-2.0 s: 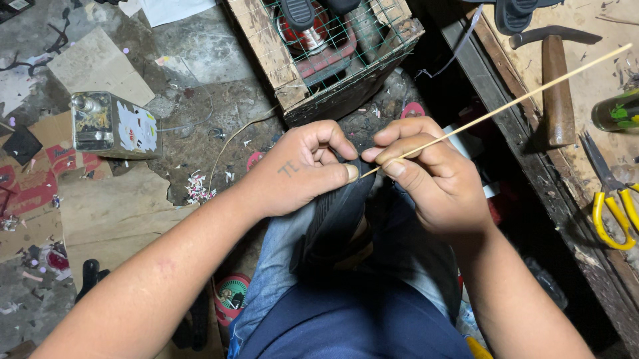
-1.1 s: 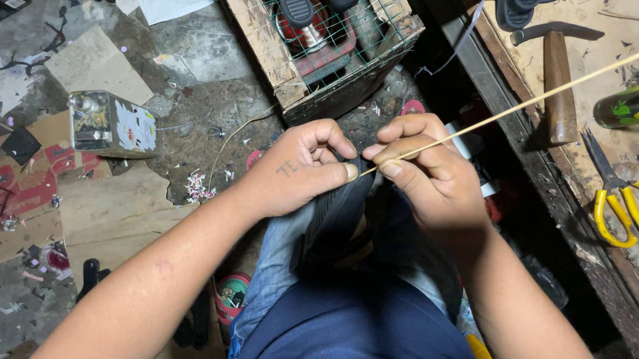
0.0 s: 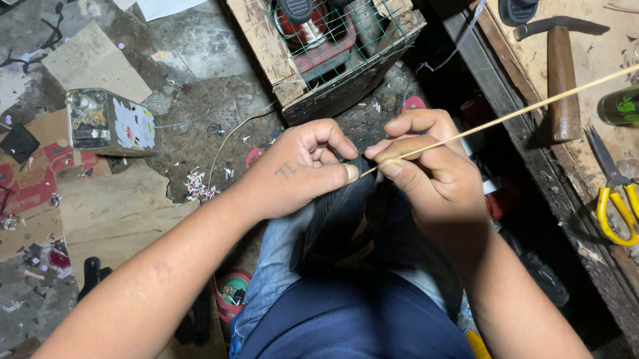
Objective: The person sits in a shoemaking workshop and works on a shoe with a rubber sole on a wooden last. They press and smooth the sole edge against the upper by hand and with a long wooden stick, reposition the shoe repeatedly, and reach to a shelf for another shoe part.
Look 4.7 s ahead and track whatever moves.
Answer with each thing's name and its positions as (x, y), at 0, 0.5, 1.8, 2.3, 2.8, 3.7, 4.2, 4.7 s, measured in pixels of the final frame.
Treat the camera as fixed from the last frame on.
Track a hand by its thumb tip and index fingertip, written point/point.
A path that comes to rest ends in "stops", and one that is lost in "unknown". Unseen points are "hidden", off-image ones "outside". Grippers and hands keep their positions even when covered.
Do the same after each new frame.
long thin wooden stick: (503, 119) (486, 112) (396, 206) (396, 193) (428, 181) (563, 90) (592, 71) (583, 76)
black strap shoe on wooden last: (337, 214) (352, 191) (315, 160) (334, 165) (359, 162) (300, 145) stops
left hand: (354, 174)/(350, 161) (371, 230)/(359, 157) (345, 184)/(295, 113) (354, 185)/(313, 120) (375, 177)/(335, 120) (263, 81)/(280, 86) (264, 84)/(279, 89) (289, 99)/(286, 93)
right hand: (383, 164)/(377, 157) (400, 161)/(386, 156) (361, 164)/(383, 120) (368, 153)/(385, 110) (392, 152)/(414, 112) (570, 104)/(594, 101) (574, 95)/(578, 102) (570, 106)/(579, 105)

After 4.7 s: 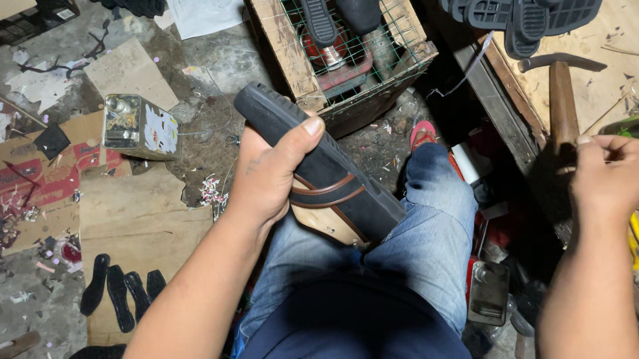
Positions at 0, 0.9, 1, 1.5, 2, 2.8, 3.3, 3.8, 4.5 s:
long thin wooden stick: (603, 116) (595, 121) (595, 121) (595, 121) (595, 121) (611, 113) (603, 116) outside outside
black strap shoe on wooden last: (321, 172) (346, 179) (364, 175) (400, 197) (393, 198) (397, 184) (398, 189) (406, 200) (385, 204)
left hand: (313, 126)/(309, 119) (295, 122)/(322, 125) (267, 130)/(327, 122) (372, 195)/(400, 184) (361, 194)/(368, 203) (359, 179)/(394, 153) (364, 183)/(393, 151) (373, 188)/(399, 165) (368, 186)/(381, 179)
right hand: (587, 142)/(597, 142) (439, 210)/(427, 183) (450, 194)/(436, 168) (452, 149)/(450, 113) (435, 143)/(433, 114) (587, 136)/(597, 133) (592, 142)/(593, 136) outside outside

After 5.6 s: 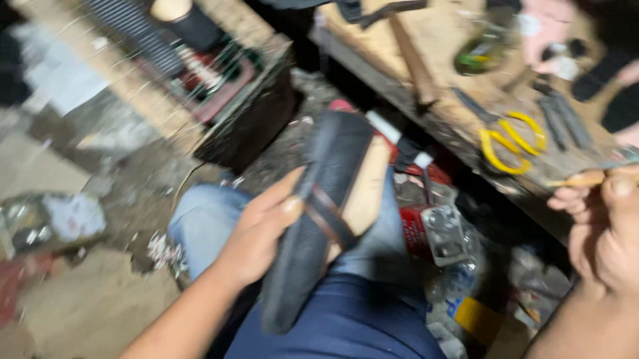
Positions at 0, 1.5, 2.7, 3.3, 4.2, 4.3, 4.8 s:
long thin wooden stick: (604, 179) (361, 217) (368, 251) (381, 206) (365, 251) (370, 251) (364, 256)
black strap shoe on wooden last: (324, 214) (290, 220) (292, 224) (292, 225) (287, 226) stops
left hand: (295, 204)/(315, 173) (275, 212)/(293, 173) (278, 214)/(299, 177) (281, 217)/(294, 176) (276, 216)/(295, 184) stops
right hand: (613, 181)/(596, 191) (307, 216)/(311, 209) (310, 222)/(307, 214) (320, 216)/(326, 205) (305, 228)/(309, 221) stops

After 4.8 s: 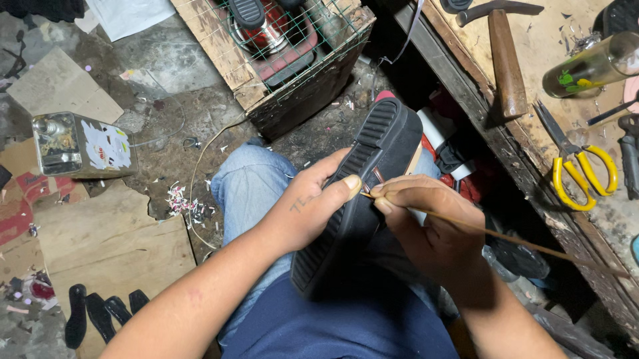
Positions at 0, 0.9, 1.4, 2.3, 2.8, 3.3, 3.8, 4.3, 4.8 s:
long thin wooden stick: (497, 234) (540, 233) outside outside outside outside (584, 218) (581, 238) (568, 244)
black strap shoe on wooden last: (358, 195) (374, 185) (381, 193) (363, 193) (372, 194) (407, 202) (385, 203) (384, 208) (382, 210)
left hand: (353, 183)/(372, 160) (362, 180)/(376, 137) (358, 185)/(375, 144) (344, 188)/(354, 156) (357, 187)/(364, 156) (391, 193)/(411, 159) (377, 190)/(405, 166) (380, 194)/(406, 169) (376, 198)/(402, 175)
right hand: (385, 203)/(392, 200) (437, 208)/(454, 201) outside outside outside outside/(630, 262) (435, 203)/(432, 193) (425, 216)/(425, 200) (422, 217)/(422, 205)

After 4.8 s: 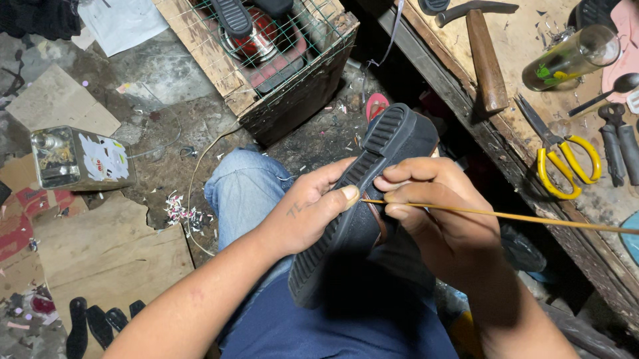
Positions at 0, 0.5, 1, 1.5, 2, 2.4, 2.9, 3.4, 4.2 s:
long thin wooden stick: (502, 215) (491, 213) (487, 212) (442, 248) (534, 179) (491, 80) (528, 56) (514, 51) (514, 51)
black strap shoe on wooden last: (360, 204) (356, 200) (356, 196) (352, 190) (346, 183) (342, 188) (339, 194) (321, 241) outside
left hand: (354, 193)/(379, 171) (350, 190)/(374, 169) (351, 186)/(374, 166) (347, 178)/(369, 156) (325, 173)/(355, 148) (317, 172)/(349, 149) (313, 176)/(349, 153) (322, 206)/(342, 187) (243, 169)/(236, 169)
right hand: (393, 208)/(393, 196) (385, 208)/(385, 197) (388, 198)/(387, 188) (365, 208)/(366, 194) (484, 175)/(496, 165) (482, 118)/(483, 120) (488, 69)/(494, 70) (394, 239)/(375, 172) outside

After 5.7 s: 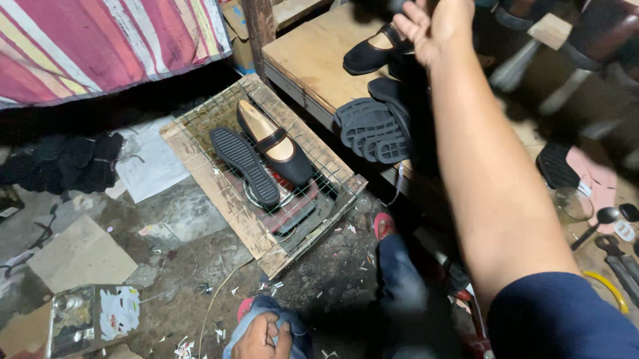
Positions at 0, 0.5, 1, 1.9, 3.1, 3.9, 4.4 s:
black strap shoe on wooden last: hidden hidden (416, 29) outside outside outside outside
left hand: (286, 326)/(274, 320) (298, 316)/(288, 312) (305, 319)/(294, 306) outside/(311, 345) outside outside outside/(385, 349)

